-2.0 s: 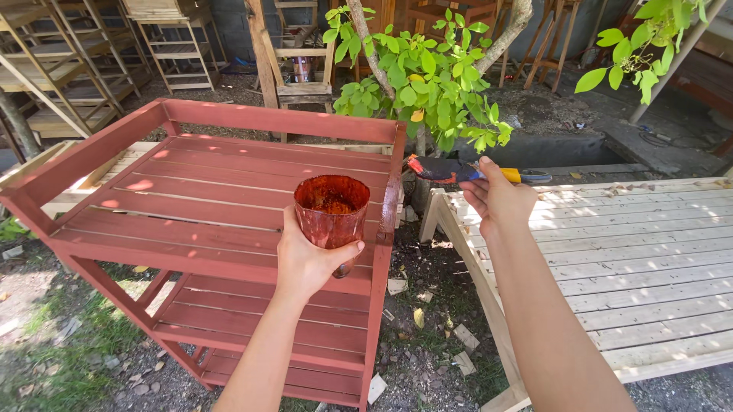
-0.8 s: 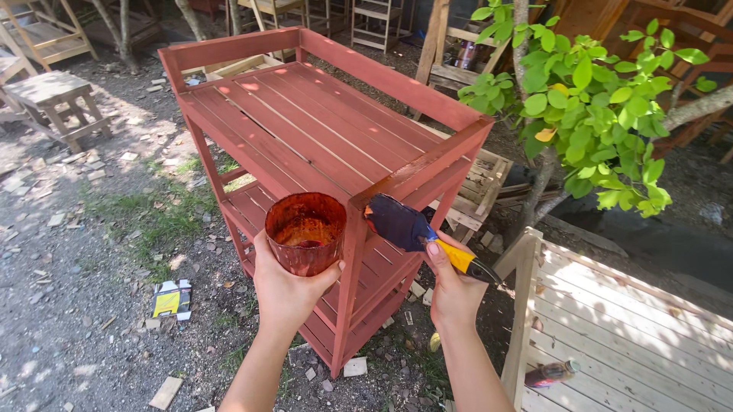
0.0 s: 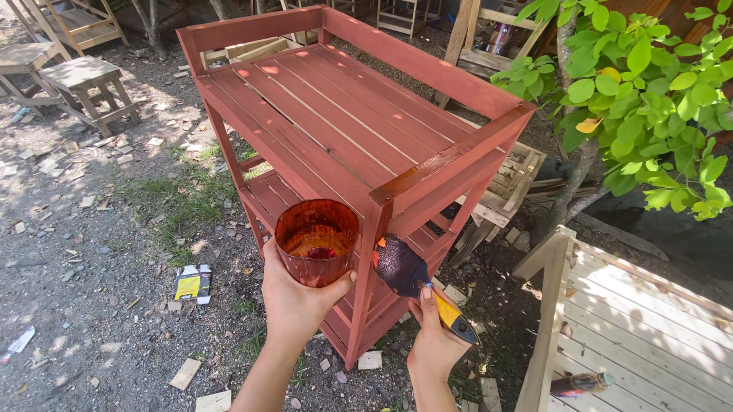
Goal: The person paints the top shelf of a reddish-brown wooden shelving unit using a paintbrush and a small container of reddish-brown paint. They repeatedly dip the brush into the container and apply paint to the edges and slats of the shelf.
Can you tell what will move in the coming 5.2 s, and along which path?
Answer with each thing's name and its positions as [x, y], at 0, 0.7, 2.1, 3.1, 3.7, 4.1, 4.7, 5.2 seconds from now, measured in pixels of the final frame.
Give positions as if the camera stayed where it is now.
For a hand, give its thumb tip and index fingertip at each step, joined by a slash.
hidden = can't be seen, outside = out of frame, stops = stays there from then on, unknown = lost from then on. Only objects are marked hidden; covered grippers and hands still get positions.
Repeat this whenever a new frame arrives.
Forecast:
paintbrush with yellow and dark blue handle: [423, 286] [437, 261] [457, 244] [499, 180] [506, 189] [435, 248] [447, 250] [444, 247]
small red-stained paint container: [316, 243] [317, 245] [322, 236] [373, 259] [388, 258] [350, 273] [340, 276] [353, 267]
left hand: [353, 274]/[295, 232] [353, 278]/[293, 234] [354, 270]/[299, 219] [415, 275]/[347, 256] [429, 279]/[355, 248] [396, 293]/[322, 264] [387, 295]/[314, 269] [398, 289]/[326, 259]
right hand: [430, 290]/[434, 282] [446, 268]/[445, 264] [460, 259]/[473, 243] [503, 184]/[510, 173] [504, 194]/[515, 185] [428, 258]/[442, 236] [450, 263]/[457, 242] [449, 260]/[455, 239]

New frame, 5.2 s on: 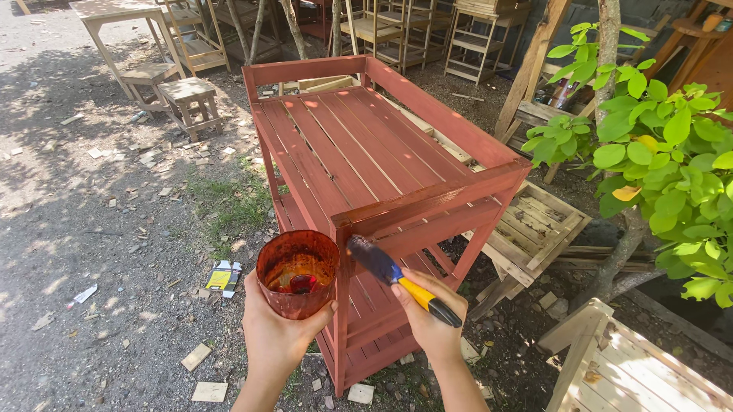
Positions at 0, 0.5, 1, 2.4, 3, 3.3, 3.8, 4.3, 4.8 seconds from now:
paintbrush with yellow and dark blue handle: [399, 278] [400, 271] [403, 263] [520, 211] [555, 210] [486, 228] [538, 194] [589, 200] [558, 199]
small red-stained paint container: [298, 274] [299, 274] [293, 278] [400, 267] [408, 275] [400, 279] [413, 268] [423, 267] [434, 266]
left hand: [333, 302]/[277, 262] [334, 303]/[278, 261] [326, 308]/[274, 267] [433, 289]/[373, 248] [442, 297]/[382, 252] [432, 303]/[368, 256] [445, 288]/[384, 246] [459, 292]/[413, 241] [467, 288]/[408, 238]
right hand: [401, 291]/[410, 272] [398, 281]/[409, 266] [401, 271]/[415, 259] [519, 215]/[529, 207] [554, 211]/[564, 205] [489, 237]/[498, 224] [536, 198]/[545, 191] [583, 202]/[594, 196] [555, 204]/[565, 199]

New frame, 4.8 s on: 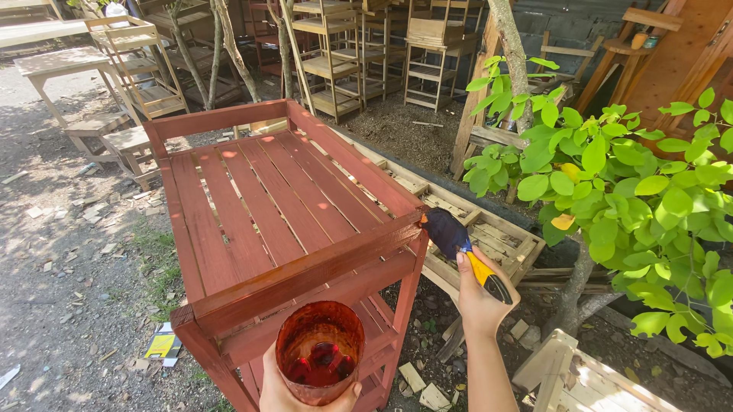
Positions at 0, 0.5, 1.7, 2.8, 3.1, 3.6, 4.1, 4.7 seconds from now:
paintbrush with yellow and dark blue handle: [466, 251] [457, 261] [449, 290] [467, 270] [470, 253] [444, 268] [452, 272] [467, 263]
small red-stained paint container: [320, 351] [335, 347] [336, 351] [312, 364] [307, 364] [333, 349] [399, 296] [399, 307]
left hand: [356, 378]/[293, 318] [367, 374]/[301, 318] [370, 381]/[303, 322] [350, 388]/[281, 335] [345, 391]/[275, 335] [363, 384]/[300, 324] [422, 328]/[367, 278] [428, 334]/[372, 291]
right hand: [463, 257]/[474, 249] [456, 270]/[469, 261] [444, 295]/[456, 282] [466, 270]/[476, 266] [466, 255]/[478, 248] [441, 272]/[453, 262] [449, 280]/[461, 268] [466, 272]/[476, 264]

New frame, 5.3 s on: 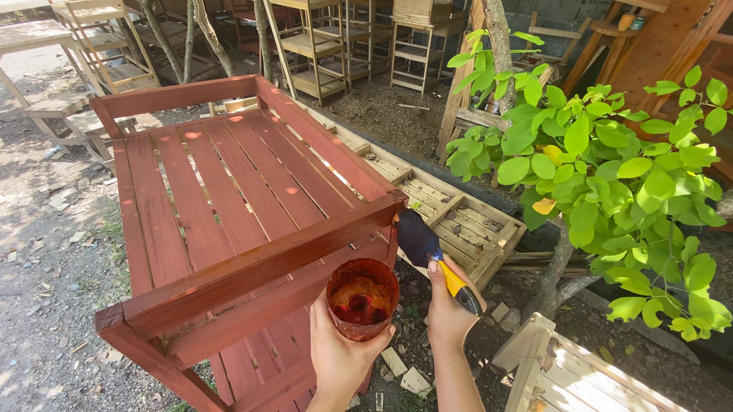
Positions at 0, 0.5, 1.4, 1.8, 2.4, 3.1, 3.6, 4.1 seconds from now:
paintbrush with yellow and dark blue handle: [438, 260] [435, 281] [446, 244] [431, 280] [429, 282] [307, 336] [112, 396] [88, 231]
small red-stained paint container: [362, 299] [362, 295] [370, 295] [357, 304] [332, 329] [202, 395] outside [27, 255]
left hand: [391, 327]/[333, 282] [391, 324]/[332, 279] [393, 329]/[338, 275] [380, 337]/[325, 287] [356, 364]/[295, 308] outside/[161, 368] outside [36, 290]/[8, 241]
right hand: [436, 266]/[446, 258] [432, 284]/[441, 278] [449, 252]/[455, 245] [429, 283]/[435, 279] [429, 282]/[434, 278] [304, 347]/[319, 331] [102, 401]/[128, 387] [78, 220]/[95, 222]

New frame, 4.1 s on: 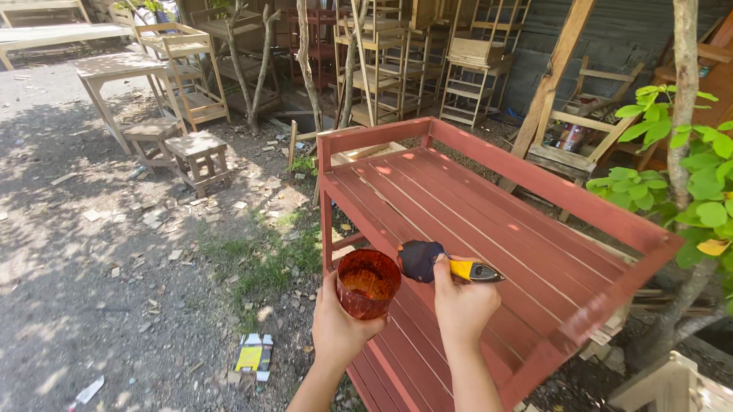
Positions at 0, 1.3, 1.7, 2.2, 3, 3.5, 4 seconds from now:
paintbrush with yellow and dark blue handle: [449, 265] [436, 130] [410, 135] [415, 129] [452, 122] [459, 109] [461, 115]
small red-stained paint container: [366, 284] [404, 161] [419, 156] [429, 145] [432, 150] [422, 142] [428, 146]
left hand: [385, 317]/[342, 270] [395, 174]/[395, 144] [413, 168]/[413, 131] [420, 158]/[420, 124] [421, 164]/[419, 136] [419, 152]/[411, 127] [427, 154]/[422, 133]
right hand: [444, 256]/[450, 258] [428, 127]/[439, 121] [406, 141]/[410, 129] [416, 138]/[412, 123] [446, 125]/[455, 116] [456, 103]/[460, 105] [459, 109]/[463, 114]

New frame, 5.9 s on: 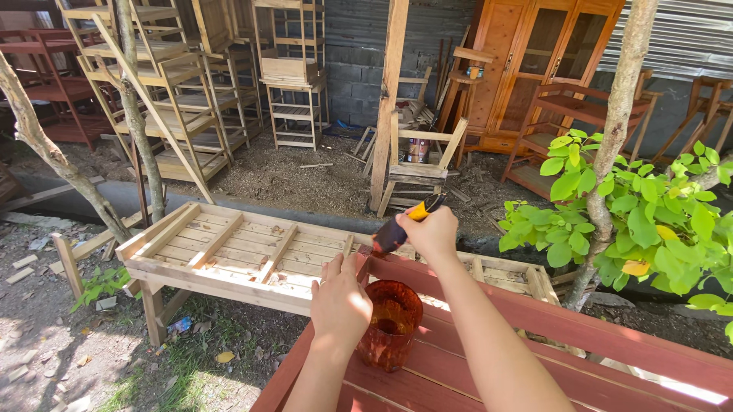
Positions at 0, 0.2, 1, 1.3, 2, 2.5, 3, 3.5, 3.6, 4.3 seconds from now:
paintbrush with yellow and dark blue handle: [405, 222] [399, 228] [427, 228] [406, 230] [479, 249] [612, 294] outside outside outside [673, 343]
left hand: [353, 287]/[350, 257] [354, 281]/[347, 252] [397, 315]/[353, 261] [365, 299]/[340, 266] [388, 295]/[366, 264] [494, 328]/[474, 286] [601, 379]/[575, 328] [646, 394]/[617, 342] [654, 397]/[623, 344] [574, 374]/[552, 324]
right hand: [400, 217]/[406, 216] [395, 221]/[400, 224] [421, 220]/[427, 220] [402, 222]/[408, 223] [471, 245]/[477, 247] [602, 289]/[608, 292] outside outside outside [666, 343]/[672, 337]

